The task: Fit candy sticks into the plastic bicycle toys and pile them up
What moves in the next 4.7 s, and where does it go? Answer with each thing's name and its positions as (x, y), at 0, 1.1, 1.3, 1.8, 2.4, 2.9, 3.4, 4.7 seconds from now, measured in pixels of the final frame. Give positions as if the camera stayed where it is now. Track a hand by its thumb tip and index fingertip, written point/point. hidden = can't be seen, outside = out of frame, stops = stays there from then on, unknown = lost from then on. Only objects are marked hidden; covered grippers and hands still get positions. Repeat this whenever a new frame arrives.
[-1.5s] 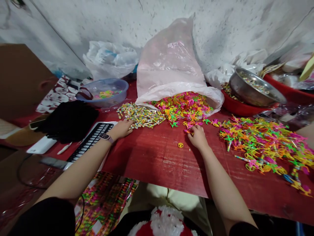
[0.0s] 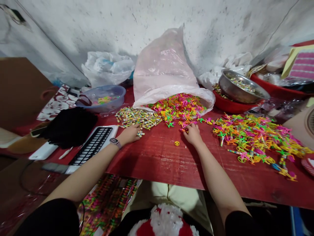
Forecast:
bunch of wrapped candy sticks: (140, 133) (145, 149) (153, 142) (169, 135) (168, 136) (169, 135) (167, 133) (165, 134)
left hand: (139, 136)/(139, 134) (147, 151)/(146, 148) (157, 144)/(155, 142) (175, 138)/(174, 136) (175, 140)/(172, 139) (176, 139)/(172, 139) (176, 137)/(173, 136) (173, 136)/(169, 135)
right hand: (184, 131)/(184, 130) (178, 127)/(181, 129) (179, 127)/(181, 129) (177, 129)/(178, 130) (175, 129)/(177, 132) (175, 129)/(177, 132) (176, 128)/(176, 131) (191, 128)/(191, 129)

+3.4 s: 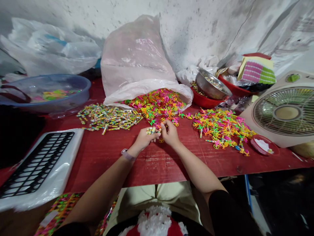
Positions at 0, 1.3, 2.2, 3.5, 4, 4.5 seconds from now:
toy bicycle with pink wheels: hidden (172, 128) (162, 125) (158, 131) (158, 126) (171, 131)
left hand: (162, 134)/(158, 133) (159, 134)/(154, 132) (159, 133)/(153, 132) (158, 134)/(153, 132) (158, 136)/(152, 134) (157, 134)/(150, 132)
right hand: (161, 124)/(161, 127) (174, 124)/(175, 124) (164, 122)/(164, 118) (157, 129)/(156, 125) (163, 124)/(163, 118) (169, 129)/(174, 128)

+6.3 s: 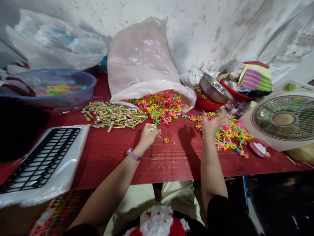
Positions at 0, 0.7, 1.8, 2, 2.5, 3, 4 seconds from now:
pink and orange toy bicycle: hidden (166, 123) (165, 133) (165, 132) (163, 128) hidden hidden
left hand: (161, 129)/(154, 128) (163, 131)/(160, 131) (164, 133)/(159, 137) (164, 134)/(158, 138) (166, 132)/(160, 137) (161, 127)/(153, 128) (164, 131)/(159, 132)
right hand: (202, 118)/(209, 111) (166, 126)/(165, 122) (164, 127)/(164, 130) (163, 127)/(163, 131) (164, 126)/(163, 130) (208, 115)/(214, 117) (166, 130)/(167, 129)

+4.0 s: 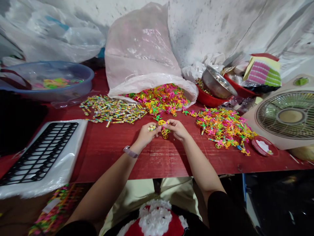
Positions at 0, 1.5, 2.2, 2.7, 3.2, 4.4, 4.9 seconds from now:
bunch of wrapped candy sticks: (152, 127) (153, 129) (143, 125) (149, 125) (149, 127) (152, 128) (137, 122)
green toy bicycle: hidden hidden (156, 118) (167, 119) (161, 131) (163, 129) hidden
left hand: (163, 127)/(159, 128) (162, 127)/(158, 132) (152, 120)/(149, 123) (158, 121)/(153, 124) (159, 125)/(154, 125) (161, 129)/(159, 128) (141, 113)/(140, 120)
right hand: (164, 125)/(166, 125) (163, 123)/(164, 125) (165, 121)/(160, 116) (168, 114)/(165, 117) (159, 124)/(159, 123) (164, 122)/(162, 121) (155, 115)/(157, 116)

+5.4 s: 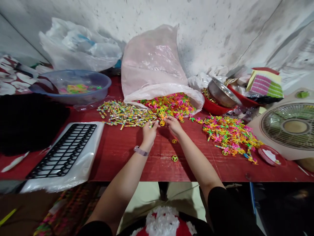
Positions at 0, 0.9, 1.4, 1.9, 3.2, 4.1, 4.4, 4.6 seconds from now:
bunch of wrapped candy sticks: (151, 125) (159, 129) (161, 128) (160, 126) (168, 160) (179, 158) stops
toy bicycle with orange wheels: (162, 121) (170, 126) (171, 123) hidden hidden hidden hidden hidden
orange-framed toy bicycle: hidden hidden hidden hidden (195, 146) (188, 157) stops
pink toy bicycle with lime wheels: hidden hidden hidden hidden (200, 151) (206, 170) (205, 170) (206, 174)
left hand: (160, 121)/(158, 123) (171, 127)/(168, 133) (170, 127)/(168, 129) (167, 126)/(164, 123) (175, 159)/(174, 159) (185, 160)/(183, 155) (182, 158)/(180, 158) (183, 159)/(181, 163)
right hand: (162, 118)/(164, 120) (171, 126)/(171, 126) (172, 124)/(175, 125) (181, 120)/(179, 116) (201, 146)/(200, 142) (194, 159)/(191, 159) (194, 158)/(192, 158) (196, 160)/(193, 161)

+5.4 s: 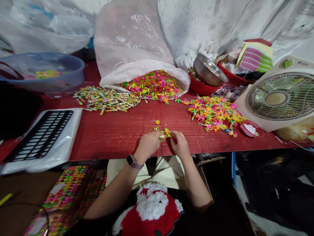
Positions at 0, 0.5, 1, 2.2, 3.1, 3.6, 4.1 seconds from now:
bunch of wrapped candy sticks: (154, 136) (151, 135) (151, 139) (147, 156) (141, 153) (144, 149) (147, 145)
orange-framed toy bicycle: (168, 133) (168, 133) (178, 136) (158, 148) (181, 126) hidden hidden
pink toy bicycle with lime wheels: (162, 136) (155, 136) (155, 136) (155, 136) (155, 136) (157, 134) (155, 139)
left hand: (157, 139)/(160, 135) (159, 133)/(159, 138) (156, 138)/(156, 135) (152, 152)/(154, 148) (148, 151)/(148, 146) unknown
right hand: (172, 138)/(170, 132) (177, 138)/(175, 136) (179, 136)/(179, 135) (159, 146)/(160, 148) (187, 128)/(189, 128) (157, 138)/(160, 134) (158, 139)/(161, 139)

